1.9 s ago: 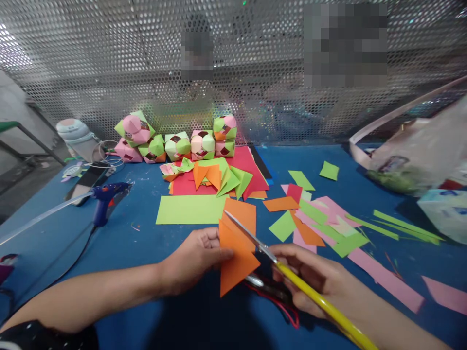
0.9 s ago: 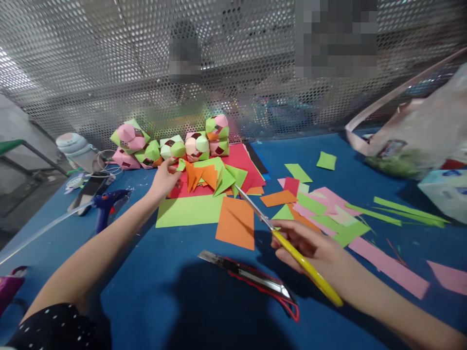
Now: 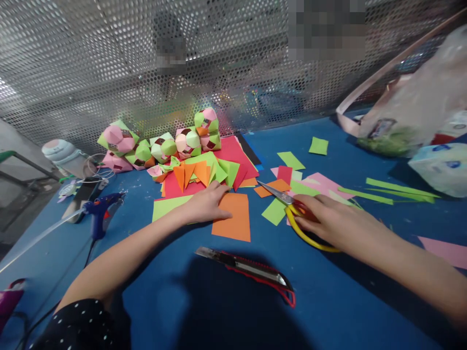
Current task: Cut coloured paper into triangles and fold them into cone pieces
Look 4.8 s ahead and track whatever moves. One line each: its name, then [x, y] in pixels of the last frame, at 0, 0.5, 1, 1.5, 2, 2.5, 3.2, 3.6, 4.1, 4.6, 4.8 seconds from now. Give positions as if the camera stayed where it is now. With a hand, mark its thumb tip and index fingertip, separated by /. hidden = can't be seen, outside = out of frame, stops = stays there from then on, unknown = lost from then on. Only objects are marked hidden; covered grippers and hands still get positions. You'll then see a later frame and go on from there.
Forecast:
red and black utility knife: [248, 268] [248, 268] [285, 259] [295, 226] [279, 218] [279, 224] stops
orange paper sheet: [233, 217] [233, 217] [233, 217] [243, 225] [245, 223] [232, 220] [230, 236] [236, 266] [244, 266] [254, 263] [255, 261]
left hand: [231, 216]/[233, 190] [220, 200]/[224, 202] [232, 221]/[232, 203] [238, 227]/[235, 199] [225, 212]/[231, 198] [213, 219]/[211, 212] [198, 190]/[209, 209] [229, 239]/[229, 237] [234, 236]/[230, 233] [235, 246]/[225, 246] [228, 248]/[228, 242]
right hand: [298, 215]/[293, 201] [269, 253]/[261, 242] [306, 269]/[286, 253] [289, 231]/[296, 226] [279, 232]/[268, 228] [272, 220]/[263, 208] [259, 227]/[255, 211] [252, 223]/[244, 210] [258, 236]/[244, 217] [251, 230]/[256, 231] [252, 230]/[255, 233]

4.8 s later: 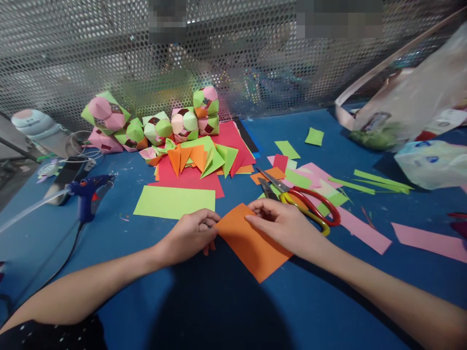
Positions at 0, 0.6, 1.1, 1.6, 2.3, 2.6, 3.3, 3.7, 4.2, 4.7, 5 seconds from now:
orange paper sheet: [255, 242] [249, 252] [245, 254] [245, 254] [247, 255] [247, 255] [247, 255] [247, 256] [248, 255] [247, 254] [242, 244]
left hand: [222, 231]/[222, 226] [216, 226]/[220, 228] [212, 227]/[220, 232] [211, 228]/[220, 232] [212, 228]/[220, 233] [211, 228]/[221, 232] [211, 228]/[220, 233] [213, 225]/[224, 230] [242, 279]/[235, 249] [244, 275]/[235, 251] [250, 288]/[234, 249]
right hand: [246, 214]/[249, 217] [254, 239]/[242, 242] [259, 259]/[249, 266] [261, 262]/[254, 264] [261, 265]/[254, 265] [261, 266]/[254, 265] [262, 267]/[255, 267] [261, 272]/[257, 270] [263, 275]/[249, 266] [259, 275]/[250, 269] [246, 257]/[231, 245]

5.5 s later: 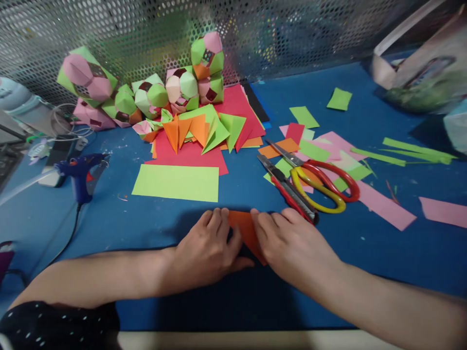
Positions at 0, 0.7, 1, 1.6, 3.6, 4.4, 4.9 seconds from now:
yellow and red scissors: [306, 174] [306, 174] [306, 174] [306, 172] hidden hidden [281, 220]
orange paper sheet: [247, 231] [254, 233] [255, 231] [247, 211] [217, 171] [217, 172] [224, 182]
left hand: [252, 266]/[235, 228] [251, 245]/[226, 219] [239, 221]/[233, 211] [232, 209]/[235, 214] [204, 171]/[208, 172] [205, 173]/[209, 173] [213, 181]/[221, 184]
right hand: [265, 230]/[251, 212] [275, 222]/[285, 229] [272, 211]/[278, 224] [319, 176]/[324, 177] unknown

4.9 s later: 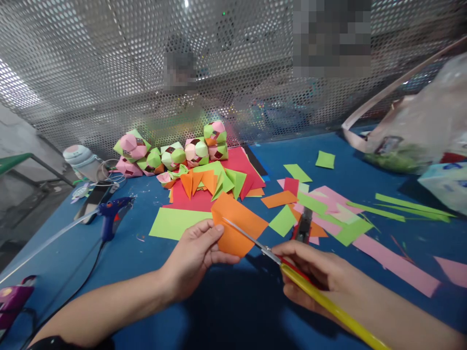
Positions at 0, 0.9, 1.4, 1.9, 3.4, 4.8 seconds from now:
yellow and red scissors: [288, 269] [285, 271] [284, 271] [290, 243] [320, 204] [326, 212]
orange paper sheet: [235, 228] [241, 241] [241, 246] [210, 210] [203, 191] [203, 191]
narrow orange paper strip: hidden [250, 225] [251, 226] [252, 276] stops
left hand: [225, 227]/[232, 230] [232, 235]/[242, 241] [237, 239]/[247, 246] [209, 211]/[207, 208] [208, 249]/[210, 217] [207, 243]/[201, 218]
right hand: [277, 283]/[269, 268] [273, 285]/[266, 270] [270, 283]/[265, 270] [290, 246]/[280, 228] [321, 208]/[320, 195] [292, 245]/[295, 245]

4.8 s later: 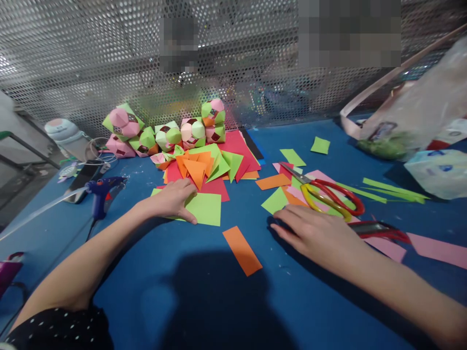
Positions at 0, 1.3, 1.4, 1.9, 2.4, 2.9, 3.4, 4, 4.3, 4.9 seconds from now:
narrow orange paper strip: [242, 251] [245, 260] [243, 254] [241, 254] [240, 257] [251, 267] [251, 267] [247, 257] [248, 258] [300, 238]
left hand: [199, 222]/[194, 199] [200, 223]/[199, 198] [200, 223]/[198, 199] [199, 224]/[201, 200] [171, 218]/[173, 190] [165, 205]/[167, 190] [158, 195]/[160, 185] [165, 198]/[167, 189] [166, 199]/[168, 189] [164, 197]/[164, 190]
right hand: [281, 222]/[283, 223] [243, 252]/[230, 248] [256, 247]/[250, 257] [247, 246]/[235, 247] [245, 256]/[235, 255] [241, 248]/[230, 242] [248, 233]/[249, 207] [251, 236]/[239, 238] [242, 245]/[238, 239] [269, 218]/[264, 222]

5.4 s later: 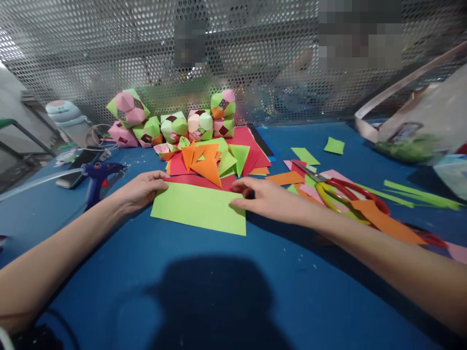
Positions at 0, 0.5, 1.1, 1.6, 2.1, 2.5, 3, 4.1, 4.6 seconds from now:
long green paper rectangle: [200, 208] [218, 218] [243, 232] [262, 267] [263, 279] [256, 285] [256, 286] [258, 290] [257, 291]
left hand: [172, 187]/[171, 180] [180, 196]/[187, 180] [206, 220]/[212, 214] [205, 221]/[211, 201] [199, 222]/[208, 216] [196, 224]/[202, 229] [195, 218]/[201, 224] stops

